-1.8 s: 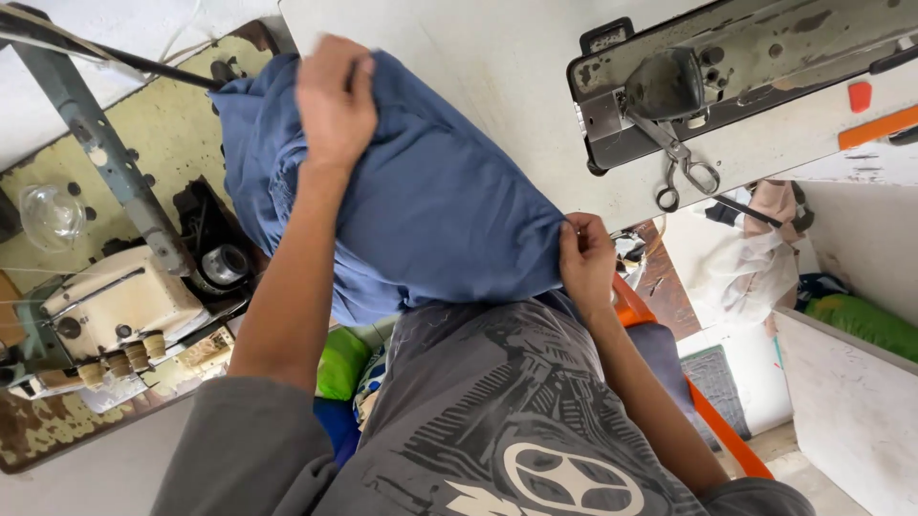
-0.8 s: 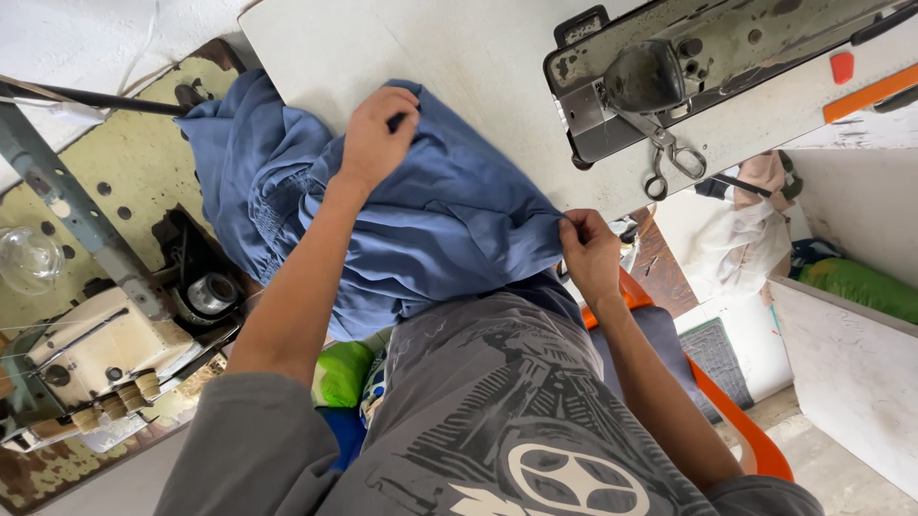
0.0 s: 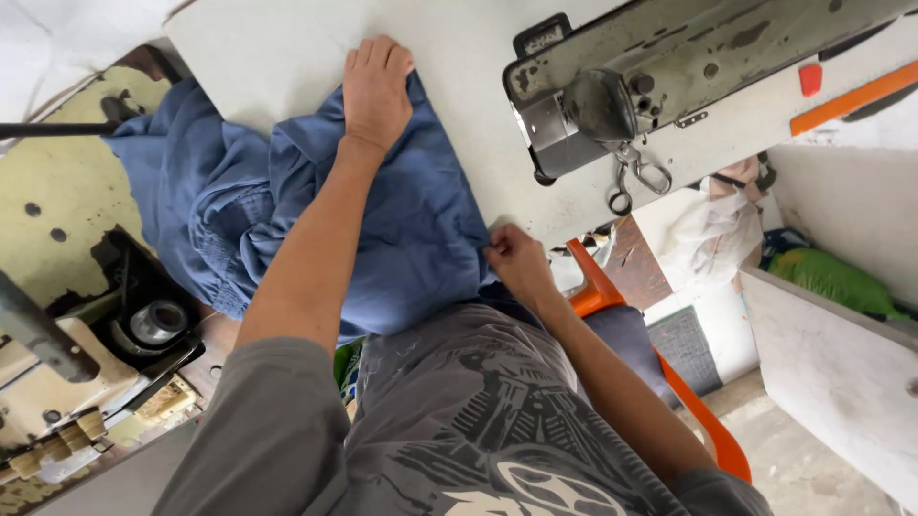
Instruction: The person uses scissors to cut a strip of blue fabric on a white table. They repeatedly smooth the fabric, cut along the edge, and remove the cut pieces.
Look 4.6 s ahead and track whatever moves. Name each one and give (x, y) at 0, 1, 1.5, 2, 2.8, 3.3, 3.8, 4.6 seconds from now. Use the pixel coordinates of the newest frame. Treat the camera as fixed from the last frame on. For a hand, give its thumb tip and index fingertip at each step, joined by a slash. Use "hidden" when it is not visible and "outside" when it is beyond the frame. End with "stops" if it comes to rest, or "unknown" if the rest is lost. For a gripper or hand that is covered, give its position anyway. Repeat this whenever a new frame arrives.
blue fabric garment: (301, 208) (320, 203) (326, 201) (324, 207) (318, 207) (316, 211) (312, 210) (305, 208)
metal scissors: (628, 158) (628, 158) (631, 161) (552, 318) (538, 307) (527, 287) (524, 279) (516, 258)
left hand: (395, 60)/(403, 73) (515, 242)/(496, 177) (510, 244)/(501, 180) (504, 246)/(500, 180) (499, 254)/(500, 186) (497, 254)/(499, 185) (499, 255)/(498, 184) (481, 203)/(470, 141)
right hand: (489, 251)/(493, 248) (526, 243)/(527, 231) (635, 201)/(643, 180) (539, 345)/(561, 344) (527, 344)/(552, 350) (511, 323)/(538, 325) (506, 310)/(534, 316) (491, 289)/(540, 294)

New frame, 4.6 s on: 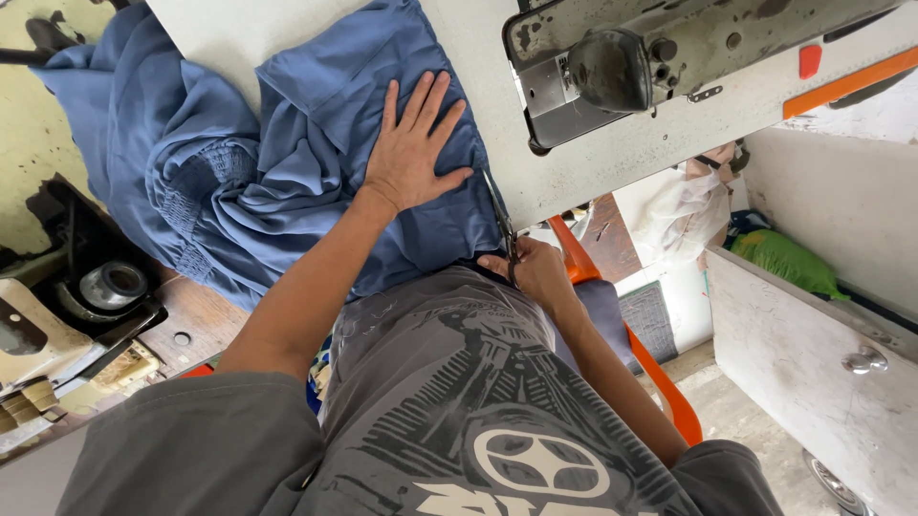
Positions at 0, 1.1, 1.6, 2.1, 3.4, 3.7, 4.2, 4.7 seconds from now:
metal scissors: (506, 229) (496, 199) (491, 181) (487, 166) (474, 128) (473, 126) (477, 124) (604, 168)
left hand: (473, 169)/(465, 100) (453, 120)/(448, 78) (455, 119)/(447, 74) (454, 116)/(435, 93) (455, 116)/(429, 99) (457, 118)/(431, 93) (458, 120)/(432, 92) outside
right hand: (479, 260)/(529, 267) (472, 230)/(527, 234) (470, 216)/(520, 223) (465, 199)/(518, 205) (453, 163)/(505, 173) (450, 165)/(492, 173) (448, 158)/(491, 171) (573, 194)/(598, 200)

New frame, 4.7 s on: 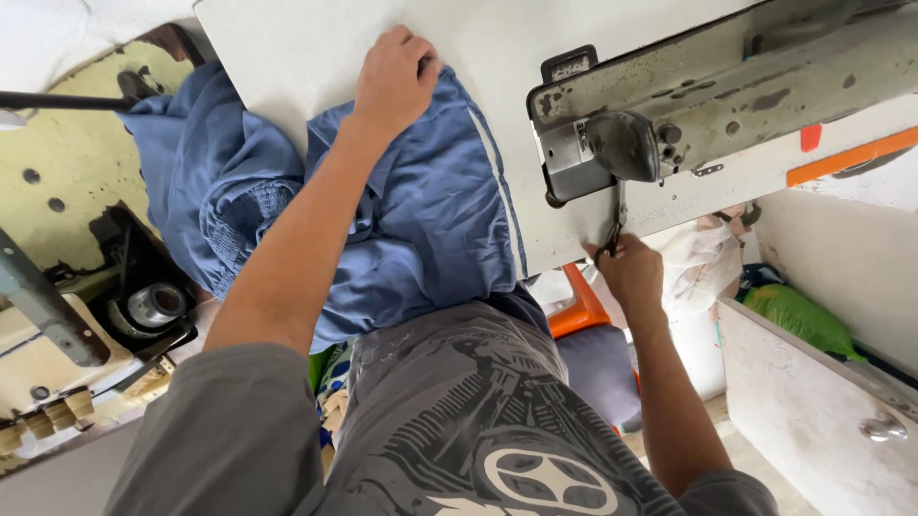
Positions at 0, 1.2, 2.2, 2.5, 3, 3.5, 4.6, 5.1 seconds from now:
blue fabric garment: (327, 208) (309, 269) (322, 306) (329, 306) (315, 310) (329, 257) (327, 198) (336, 200)
metal scissors: (617, 222) (627, 204) stops
left hand: (435, 57)/(430, 63) (364, 325)/(371, 332) (363, 316)/(359, 316) (402, 291)/(400, 288) (261, 365)/(271, 362) (361, 100)/(360, 100) (506, 196)/(493, 199) (500, 202)/(493, 212)
right hand: (586, 245)/(610, 252) (577, 282)/(573, 276) (574, 303)/(567, 294) (570, 318)/(561, 308) (514, 344)/(506, 332) (465, 309)/(483, 316) (527, 256)/(529, 256) (616, 235)/(635, 217)

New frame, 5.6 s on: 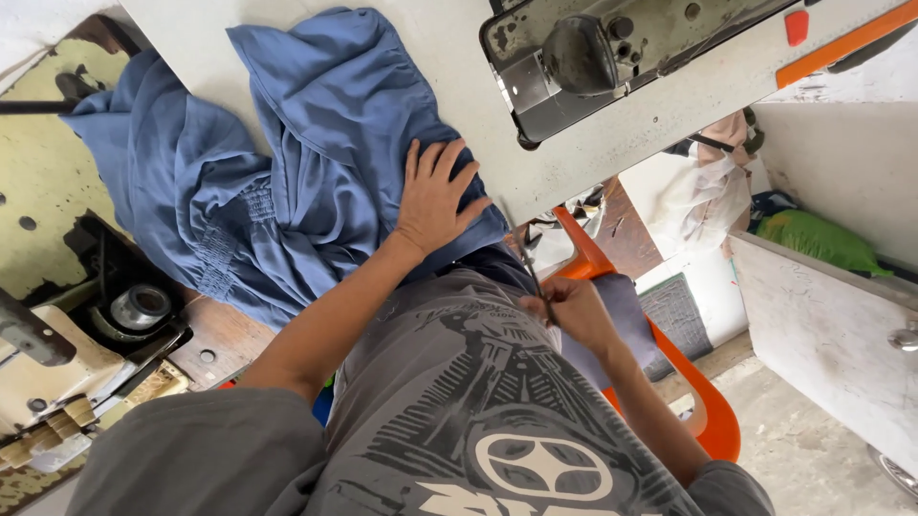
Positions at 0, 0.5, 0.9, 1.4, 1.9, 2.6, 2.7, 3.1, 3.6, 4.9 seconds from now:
metal scissors: (534, 280) (532, 279) (524, 266) (516, 257) (509, 245) (501, 234) (502, 235) (497, 220) (491, 212) (541, 189)
left hand: (491, 196)/(477, 164) (482, 204)/(480, 155) (480, 209)/(480, 156) (481, 208)/(480, 154) (478, 198)/(464, 141) (462, 178)/(455, 130) (462, 180)/(455, 131) (461, 178)/(458, 125) (438, 138)/(435, 101) (443, 147)/(438, 98)
right hand: (518, 306)/(545, 309) (533, 316)/(546, 316) (519, 300)/(537, 298) (505, 292)/(533, 291) (510, 278)/(522, 281) (487, 266)/(535, 269) (484, 268)/(532, 274) (478, 254)/(512, 258) (470, 244)/(519, 245) (513, 211)/(532, 233)

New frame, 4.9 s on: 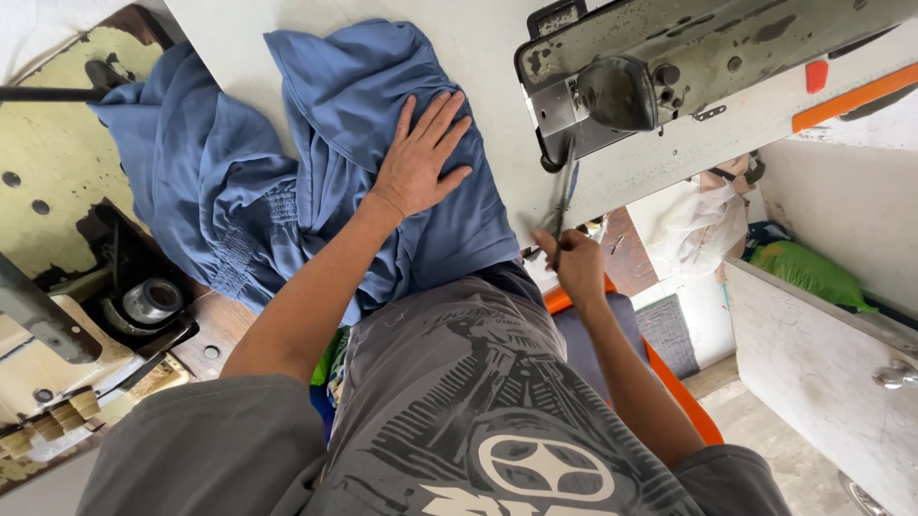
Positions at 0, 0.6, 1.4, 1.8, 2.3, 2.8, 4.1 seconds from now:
blue fabric garment: (308, 183) (329, 195) (316, 213) (288, 223) (327, 201) (336, 195) (333, 196)
metal scissors: (561, 212) (649, 154) stops
left hand: (470, 165)/(471, 118) (366, 64)/(351, 75) (418, 186)/(406, 183) (300, 185)/(295, 177) (419, 50)/(423, 63) (417, 49)/(415, 53) (491, 148)/(473, 87)
right hand: (533, 232)/(549, 254) (521, 192)/(538, 170) (505, 188)/(512, 183) (453, 270)/(444, 253) (512, 238)/(517, 238) (456, 242)/(453, 207) (528, 202)/(551, 213)

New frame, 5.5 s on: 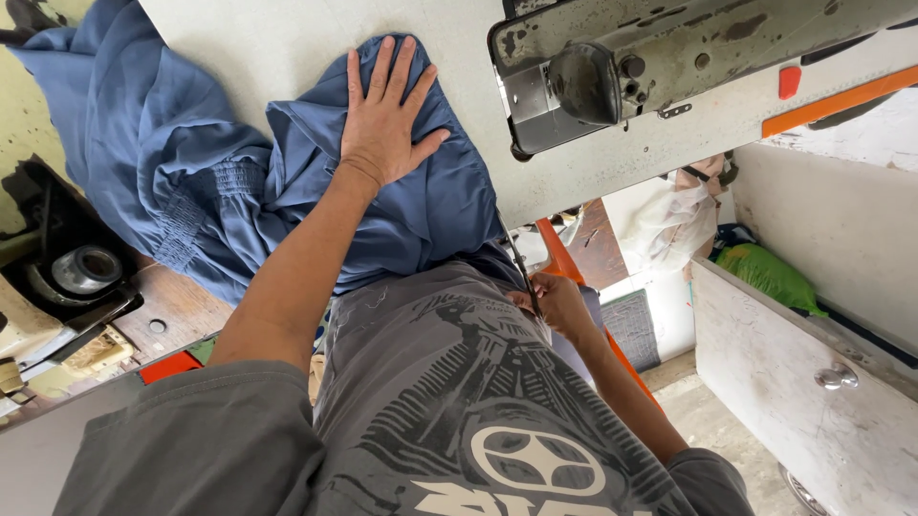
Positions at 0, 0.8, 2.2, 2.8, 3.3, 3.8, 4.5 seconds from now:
metal scissors: (521, 268) (513, 251) (506, 221) (499, 198) (486, 182) (481, 174) (467, 157)
right hand: (509, 297)/(525, 304) (501, 281)/(541, 290) (491, 252)/(531, 258) (484, 232)/(528, 234) (467, 218)/(518, 217) (458, 211)/(509, 210) (441, 193)/(495, 195)

